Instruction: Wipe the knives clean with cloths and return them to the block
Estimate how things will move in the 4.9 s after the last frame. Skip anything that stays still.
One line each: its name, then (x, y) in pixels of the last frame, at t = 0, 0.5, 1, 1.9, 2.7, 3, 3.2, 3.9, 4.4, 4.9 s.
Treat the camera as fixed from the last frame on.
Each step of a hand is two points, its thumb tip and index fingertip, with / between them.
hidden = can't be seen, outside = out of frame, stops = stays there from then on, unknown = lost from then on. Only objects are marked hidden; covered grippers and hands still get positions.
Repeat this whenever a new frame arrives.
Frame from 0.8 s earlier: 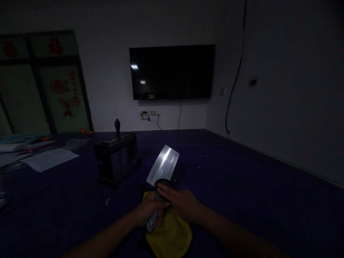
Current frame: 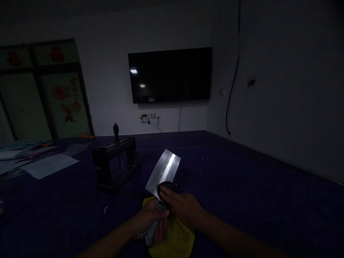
yellow and grey cloth: (172, 228) (164, 211) (164, 211) (172, 212) (184, 204) (182, 201) (180, 199) (181, 201) (181, 197) (184, 195)
right hand: (178, 209)/(159, 194) (167, 221)/(153, 204) (170, 224)/(160, 211) (184, 215)/(163, 196) (184, 196)/(179, 192) (181, 193)/(175, 188) (178, 216)/(161, 201) (178, 215)/(160, 203) (181, 204)/(163, 191) (185, 198)/(170, 180)

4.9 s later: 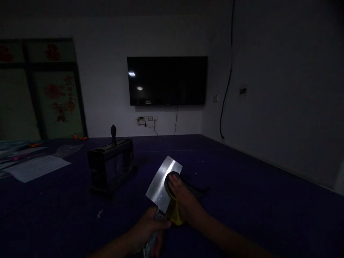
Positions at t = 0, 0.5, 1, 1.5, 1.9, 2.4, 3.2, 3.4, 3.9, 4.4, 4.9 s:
left hand: (170, 221)/(167, 218) (170, 218)/(169, 221) (168, 221)/(166, 220) (167, 225)/(164, 220) (167, 226)/(164, 221) (168, 227)/(164, 224) (168, 229)/(165, 226) (168, 228)/(166, 223) (168, 229)/(165, 226) (170, 228)/(172, 214) (169, 231)/(171, 224)
right hand: (181, 201)/(166, 183) (174, 214)/(158, 200) (173, 211)/(159, 200) (184, 194)/(170, 179) (186, 193)/(173, 177) (184, 193)/(172, 179) (186, 193)/(175, 177) (184, 194)/(173, 178) (188, 193)/(178, 174) (172, 218)/(156, 205) (176, 208)/(160, 192)

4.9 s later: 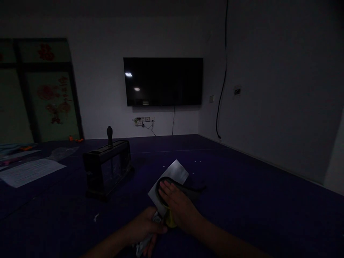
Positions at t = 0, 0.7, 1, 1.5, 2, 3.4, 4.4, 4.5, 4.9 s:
yellow and grey cloth: (177, 199) (176, 199) (178, 199) (176, 199) (176, 199) (177, 197) (180, 196) (180, 196) (184, 190)
left hand: (166, 232)/(168, 225) (166, 231)/(169, 215) (166, 232)/(169, 228) (166, 231)/(170, 220) (169, 231)/(172, 217) (166, 234)/(166, 230) (166, 235)/(164, 230) (165, 235)/(164, 230) (165, 236)/(159, 237)
right hand: (174, 209)/(157, 193) (169, 218)/(152, 202) (173, 208)/(157, 190) (167, 217)/(151, 200) (168, 220)/(151, 201) (175, 211)/(156, 194) (178, 204)/(161, 185) (179, 203)/(161, 184) (183, 195)/(170, 174)

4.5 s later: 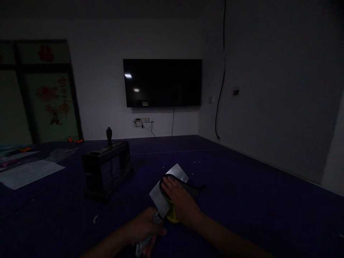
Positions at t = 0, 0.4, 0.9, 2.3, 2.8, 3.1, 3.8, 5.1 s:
steel cleaver: (166, 195) (165, 195) (165, 195) (166, 196) (167, 197) (165, 197) (163, 195) (156, 190)
yellow and grey cloth: (179, 196) (183, 190) (181, 191) (182, 192) (185, 192) (184, 192) (182, 193) (178, 196)
left hand: (165, 236)/(164, 231) (164, 236)/(158, 237) (164, 236)/(161, 233) (164, 237)/(158, 237) (164, 241)/(157, 240) (164, 238)/(158, 236) (164, 235)/(161, 230) (163, 221)/(162, 218)
right hand: (178, 203)/(161, 185) (182, 196)/(170, 175) (181, 197)/(168, 177) (181, 193)/(169, 180) (184, 192)/(177, 170) (186, 192)/(176, 171) (184, 197)/(173, 175) (177, 208)/(161, 192)

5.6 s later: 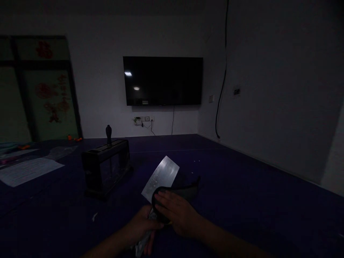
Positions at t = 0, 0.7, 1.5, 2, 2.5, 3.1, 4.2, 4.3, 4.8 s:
steel cleaver: (158, 188) (167, 196) (155, 187) (164, 193) (163, 193) (164, 193) (155, 187) stops
yellow and grey cloth: (174, 201) (174, 201) (174, 199) (173, 195) (177, 192) (175, 193) (172, 197) stops
left hand: (162, 226)/(162, 223) (167, 236)/(168, 227) (160, 217)/(159, 219) (165, 232)/(165, 227) (164, 232)/(162, 226) (165, 234)/(163, 226) (161, 218)/(161, 216) stops
right hand: (170, 218)/(154, 208) (165, 224)/(147, 209) (171, 216)/(153, 202) (167, 209)/(151, 194) (174, 203)/(158, 185) (169, 208)/(154, 188) (172, 214)/(153, 199) (173, 218)/(152, 203) (172, 214)/(153, 199)

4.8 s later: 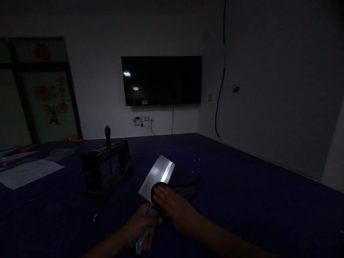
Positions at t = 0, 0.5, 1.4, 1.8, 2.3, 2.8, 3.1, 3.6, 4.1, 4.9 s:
steel cleaver: (155, 186) (156, 187) (160, 190) (160, 191) (163, 191) stops
yellow and grey cloth: (173, 197) (174, 197) (174, 196) (177, 195) (173, 197) (177, 194) (175, 194) (173, 194) (177, 192) (179, 188)
left hand: (162, 217)/(161, 216) (163, 220)/(163, 215) (164, 227)/(162, 221) (164, 228)/(161, 223) (165, 228)/(167, 211) (164, 230)/(163, 225) (164, 231)/(167, 225) (166, 231)/(168, 222) (165, 233)/(163, 227) (165, 233)/(162, 228)
right hand: (172, 213)/(153, 199) (174, 213)/(155, 197) (172, 214)/(154, 193) (174, 207)/(159, 186) (167, 219)/(149, 200) (174, 206)/(159, 184) (171, 211)/(152, 192) (169, 212)/(151, 194) (175, 203)/(159, 183) (179, 196)/(163, 177)

